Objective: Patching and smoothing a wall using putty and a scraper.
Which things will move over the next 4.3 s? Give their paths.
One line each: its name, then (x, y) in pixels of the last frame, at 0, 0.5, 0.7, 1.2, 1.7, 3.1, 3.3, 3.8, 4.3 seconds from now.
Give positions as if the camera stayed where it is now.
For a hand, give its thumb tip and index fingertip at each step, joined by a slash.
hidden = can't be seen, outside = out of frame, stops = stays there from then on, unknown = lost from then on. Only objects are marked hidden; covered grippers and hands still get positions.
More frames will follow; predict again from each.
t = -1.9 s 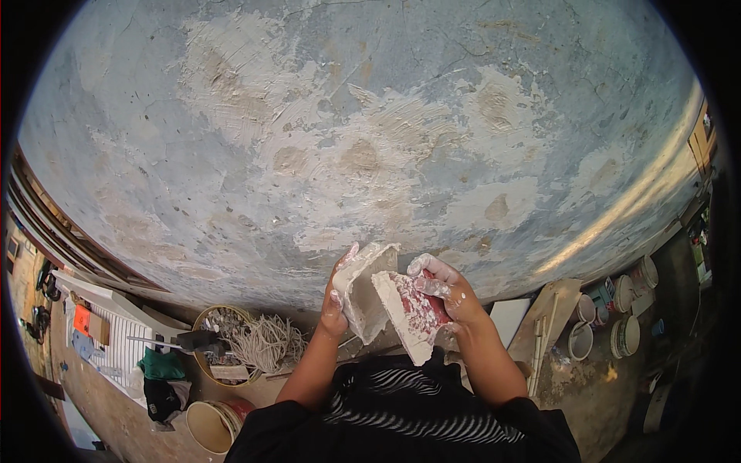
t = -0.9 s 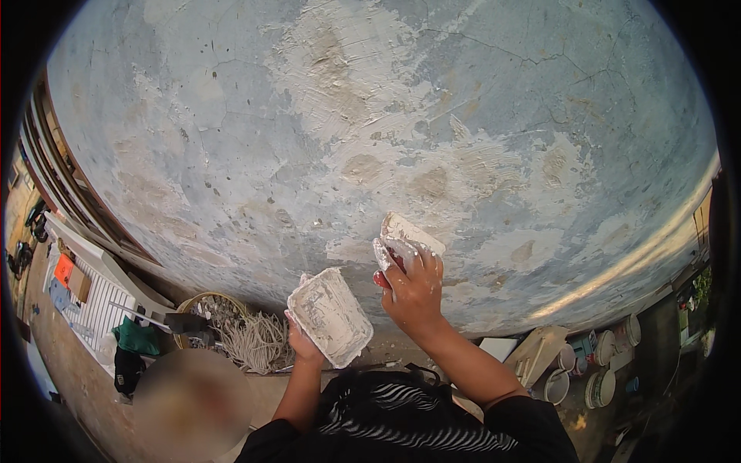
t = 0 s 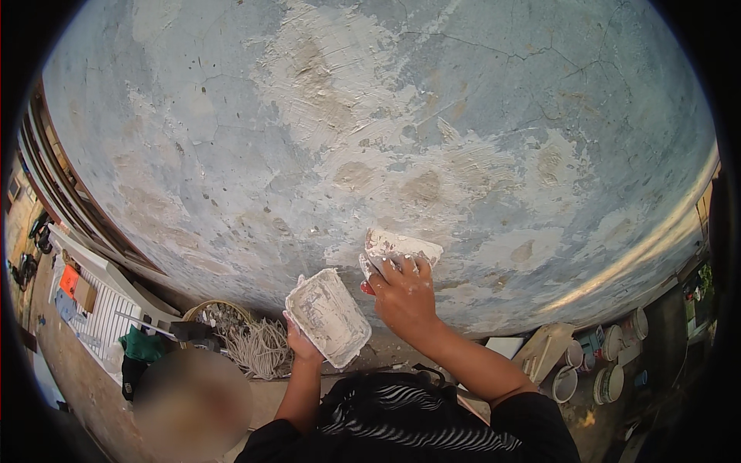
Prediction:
plastic putty tub: (321, 325) (315, 327) (326, 325) (342, 338) (450, 372) (530, 408) (541, 408) (550, 419) (547, 424)
red putty scraper: (399, 255) (432, 249) (410, 255) (425, 308) (491, 385) (554, 415) (544, 422) (528, 425) (528, 432)
right hand: (380, 289)/(376, 279) (417, 290)/(411, 267) (392, 290)/(388, 279) (425, 322)/(424, 307) (506, 368)/(507, 356) (567, 408)/(575, 393) (561, 409)/(566, 396) (544, 412)/(547, 398) (540, 420)/(540, 409)

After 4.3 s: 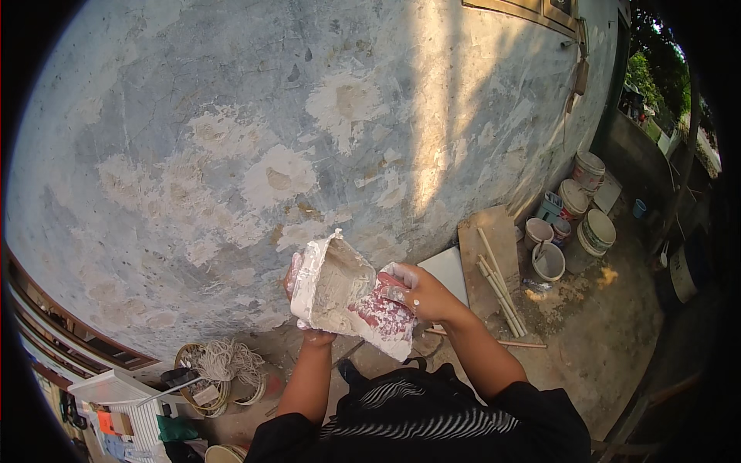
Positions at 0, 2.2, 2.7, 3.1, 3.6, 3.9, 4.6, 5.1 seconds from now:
plastic putty tub: (332, 286) (309, 305) (312, 313) (315, 312) (326, 313) (324, 305) (332, 296) (319, 295)
red putty scraper: (384, 314) (369, 325) (364, 329) (358, 316) (358, 318) (348, 339) (363, 339) (370, 319)
left hand: (299, 319)/(288, 257) (273, 301)/(284, 268) (297, 326)/(280, 293) (286, 334)/(287, 299) (289, 323)/(308, 292) (294, 321)/(306, 296) (298, 299)/(301, 282) (277, 294)/(297, 271)
right hand: (391, 296)/(376, 285) (365, 307)/(355, 307) (360, 306)/(352, 306) (364, 296)/(363, 292) (357, 319)/(355, 304) (347, 346)/(343, 328) (364, 349)/(358, 337) (378, 332)/(368, 319)

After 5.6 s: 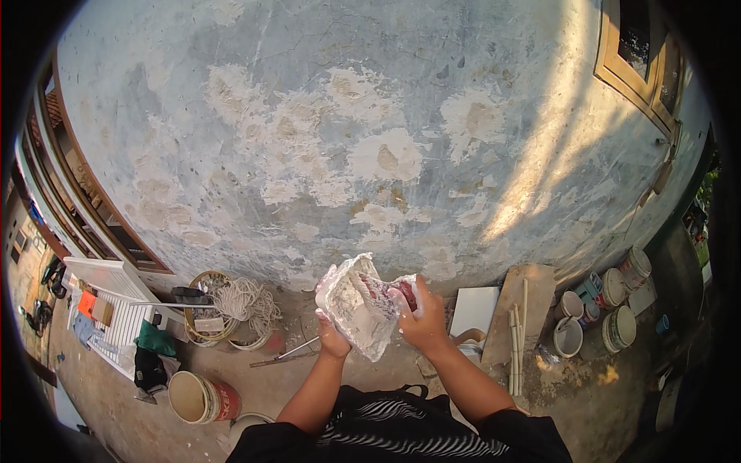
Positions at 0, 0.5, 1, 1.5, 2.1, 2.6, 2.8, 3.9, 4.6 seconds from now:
plastic putty tub: (354, 307) (251, 354) (169, 424) (169, 436) (169, 448) outside outside outside (89, 404)
red putty scraper: (389, 295) (273, 346) (192, 408) (181, 433) (173, 430) (160, 442) (158, 452) (122, 452) (87, 390)
left hand: (309, 307)/(330, 270) (199, 368)/(208, 335) (143, 453)/(128, 426) unknown
right hand: (395, 294)/(401, 290) (246, 358)/(251, 352) (166, 404)/(161, 396) (152, 422)/(148, 418) (144, 410)/(141, 409) (129, 425)/(125, 417) (130, 440)/(125, 431) (104, 451)/(101, 441) (70, 382)/(72, 375)

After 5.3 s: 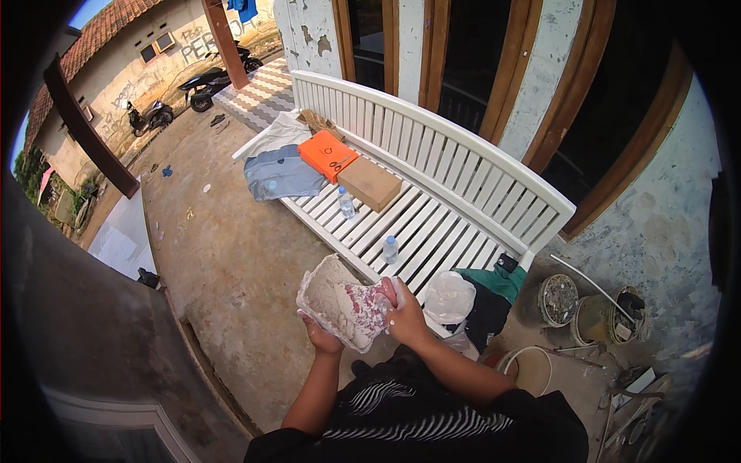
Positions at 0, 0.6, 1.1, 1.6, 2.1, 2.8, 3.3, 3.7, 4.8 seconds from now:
plastic putty tub: (338, 303) (338, 262) (353, 272) (364, 246) stops
red putty scraper: (370, 303) (355, 252) (366, 279) (372, 252) stops
clear plastic water bottle: (390, 250) (390, 250) (390, 250) (389, 255) (381, 266) stops
blue bottle cap: (391, 241) (391, 241) (391, 241) (385, 244) (369, 240) (358, 234) stops
left hand: (298, 311)/(317, 282) (310, 229)/(333, 229) (349, 244)/(351, 248) (363, 235)/(361, 227) (365, 254)/(373, 244) (364, 248)/(358, 250) (357, 248)/(354, 243) stops
right hand: (383, 300)/(387, 290) (366, 223)/(374, 219) (403, 268)/(413, 265) (382, 262)/(393, 253) (379, 277)/(387, 263) (381, 273)/(388, 261) stops

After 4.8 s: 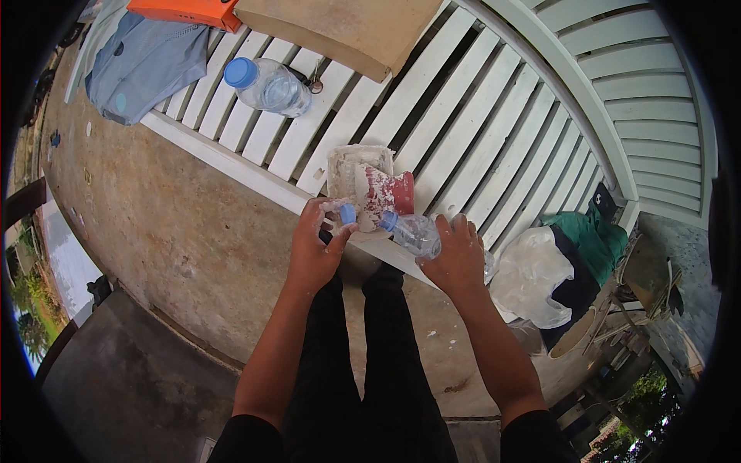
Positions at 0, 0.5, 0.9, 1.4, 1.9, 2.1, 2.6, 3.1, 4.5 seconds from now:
plastic putty tub: (359, 185) (359, 185) (359, 185) (359, 185) (359, 185) (359, 185) (359, 195) (340, 239) hidden
red putty scraper: (387, 191) (387, 191) (387, 191) (387, 191) (387, 191) (387, 191) (385, 196) (379, 229) hidden
clear plastic water bottle: (418, 235) (428, 244) (436, 249) (441, 246) (465, 218) (459, 230) (458, 231) (458, 224) (458, 224)
blue bottle cap: (348, 213) (394, 243) (412, 259) (426, 262) (509, 234) (480, 255) (489, 260) (496, 265) (496, 265)
left hand: (353, 227)/(345, 205) (398, 257)/(388, 227) (413, 276)/(410, 248) (415, 274)/(425, 248) (334, 207)/(318, 187) (334, 211)/(329, 199) (332, 208)/(326, 196) (316, 265)/(313, 220) unknown
right hand: (426, 259)/(439, 223) (429, 260)/(439, 220) (435, 265)/(442, 228) (436, 264)/(443, 224) (448, 236)/(470, 199) (454, 249)/(466, 211) (444, 249)/(469, 206) (398, 313)/(404, 280) unknown

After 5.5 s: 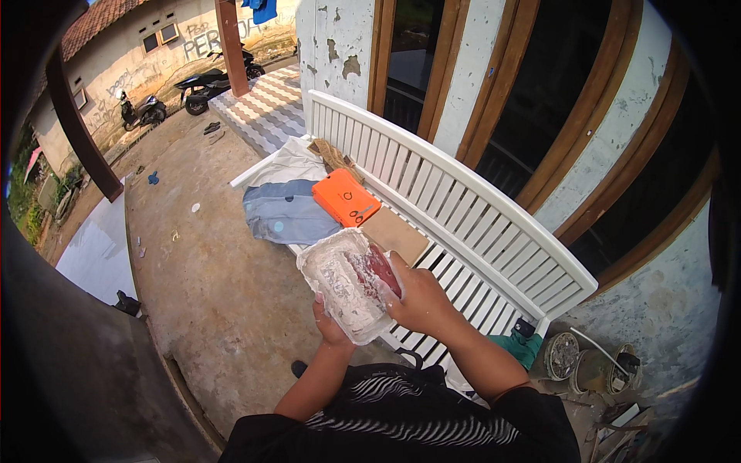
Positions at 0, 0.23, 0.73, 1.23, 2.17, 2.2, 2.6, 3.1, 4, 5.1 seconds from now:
plastic putty tub: (347, 286) (277, 276) (173, 276) (157, 238) (172, 133) (171, 131) (197, 113) (241, 93) (283, 75) (294, 59)
red putty scraper: (375, 272) (296, 264) (188, 254) (164, 215) (183, 124) (183, 122) (205, 109) (246, 90) (280, 72) (297, 56)
left hand: (311, 293)/(341, 263) (251, 286)/(279, 257) (159, 291)/(179, 265) (147, 252)/(163, 236) (162, 141)/(178, 135) (162, 138)/(177, 132) (189, 114)/(204, 113) (235, 89)/(250, 93) (280, 72)/(290, 78) (289, 56)/(300, 58)
right hand: (384, 288)/(391, 260) (305, 280)/(311, 251) (196, 269)/(201, 242) (171, 227)/(175, 209) (184, 131)/(191, 122) (184, 128)/(191, 120) (203, 117)/(213, 109) (242, 95)/(250, 92) (276, 74)/(283, 73) (293, 56)/(299, 55)

